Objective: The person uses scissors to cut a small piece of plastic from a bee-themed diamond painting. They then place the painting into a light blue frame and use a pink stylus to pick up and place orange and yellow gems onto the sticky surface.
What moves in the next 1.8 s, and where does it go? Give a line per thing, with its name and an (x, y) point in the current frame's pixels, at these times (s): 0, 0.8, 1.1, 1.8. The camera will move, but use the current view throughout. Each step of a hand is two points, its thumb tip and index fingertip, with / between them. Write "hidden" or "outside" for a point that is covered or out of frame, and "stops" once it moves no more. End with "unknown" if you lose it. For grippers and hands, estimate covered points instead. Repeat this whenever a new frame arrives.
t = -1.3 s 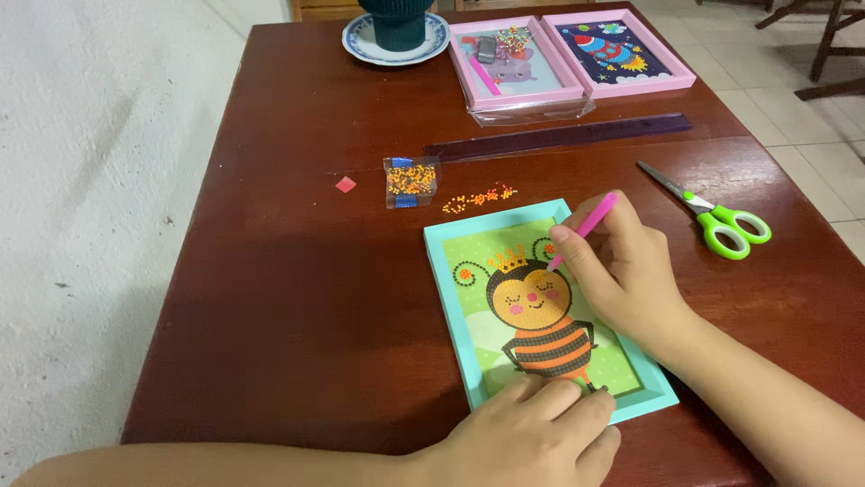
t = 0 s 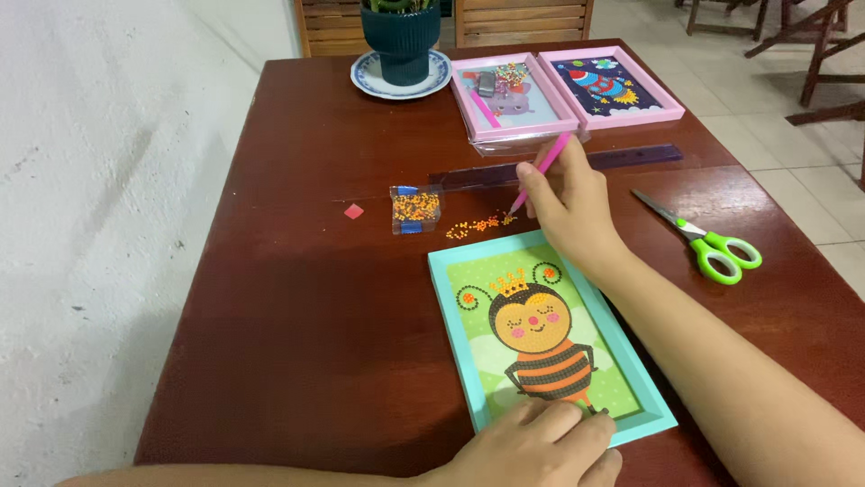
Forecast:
pink stylus pen: (538, 173) (529, 179) (528, 179) (635, 122)
right hand: (523, 167)/(540, 174) (512, 177)/(529, 182) (511, 177)/(528, 184) (633, 99)/(645, 117)

